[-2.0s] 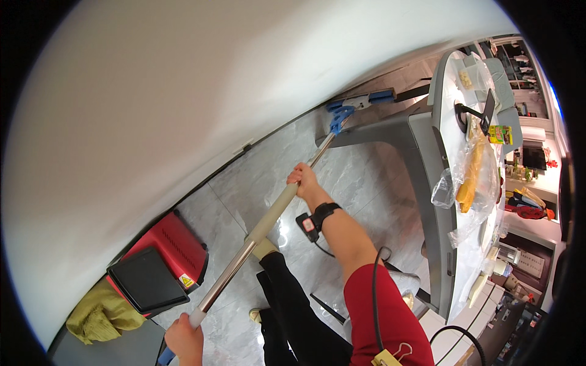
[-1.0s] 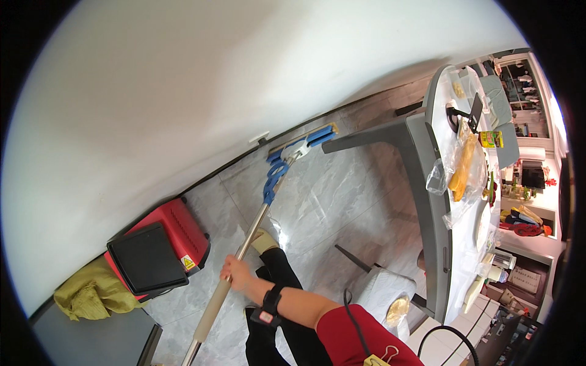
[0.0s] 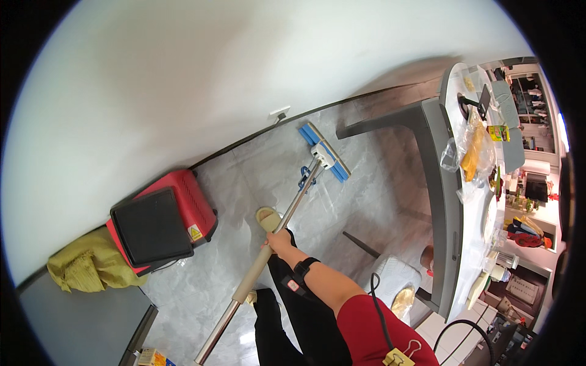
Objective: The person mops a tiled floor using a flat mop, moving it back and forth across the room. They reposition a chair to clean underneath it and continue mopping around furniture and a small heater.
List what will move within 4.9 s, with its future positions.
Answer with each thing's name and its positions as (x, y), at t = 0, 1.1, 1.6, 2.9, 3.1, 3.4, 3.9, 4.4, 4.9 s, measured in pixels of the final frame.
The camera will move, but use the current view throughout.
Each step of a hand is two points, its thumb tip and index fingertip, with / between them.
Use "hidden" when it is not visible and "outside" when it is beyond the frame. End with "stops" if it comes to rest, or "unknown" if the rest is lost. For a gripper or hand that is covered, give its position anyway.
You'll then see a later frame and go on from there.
blue flat mop with metal handle: (282, 226) (270, 310) (280, 296) (325, 270) (279, 304) (292, 300) (382, 214) (278, 304) (345, 258)
left hand: outside outside outside (274, 353)/(267, 345) outside outside (359, 268)/(351, 268) outside (292, 341)/(285, 336)
right hand: (268, 235)/(269, 236) (262, 324)/(264, 321) (273, 292)/(271, 299) (314, 258)/(312, 263) (259, 326)/(260, 330) (274, 323)/(275, 329) (371, 212)/(370, 216) (264, 326)/(264, 329) (339, 252)/(338, 256)

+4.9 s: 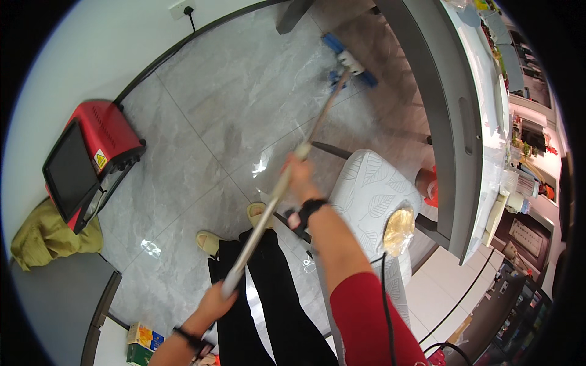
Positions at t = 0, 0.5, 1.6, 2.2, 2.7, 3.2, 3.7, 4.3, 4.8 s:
blue flat mop with metal handle: (296, 163) (267, 180) outside outside outside outside (114, 334) (115, 314) (99, 315)
gray chair with bagged flatbread on seat: (371, 224) (371, 224) (371, 224) (359, 239) (351, 239) (352, 204) (343, 77) (313, 33) (317, 28)
flatbread in clear plastic bag: (398, 231) (398, 231) (398, 231) (397, 228) (383, 251) (390, 225) (399, 120) (387, 77) (389, 75)
left hand: (233, 295)/(226, 287) (188, 289)/(182, 277) unknown
right hand: (288, 157)/(287, 163) (273, 153)/(283, 159) (376, 349)/(376, 332) (376, 355)/(379, 346) outside outside/(365, 362) (401, 239)/(428, 203) (325, 103)/(353, 48) (381, 163)/(423, 123)

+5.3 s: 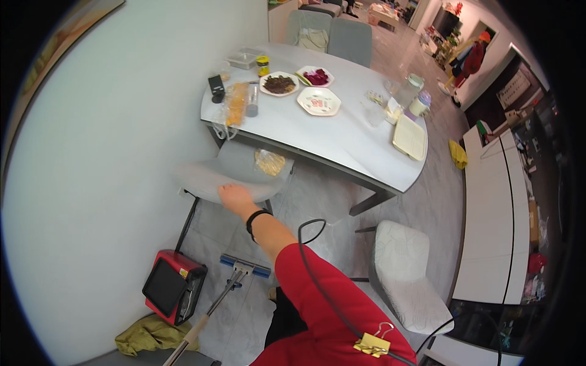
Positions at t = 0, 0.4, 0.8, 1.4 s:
blue flat mop with metal handle: (200, 327) (231, 313) (265, 318) (324, 243)
left hand: outside outside outside (315, 327)/(307, 332)
right hand: (224, 201)/(224, 191) (260, 305)/(263, 305) (247, 306)/(246, 308) (320, 235)/(321, 238)

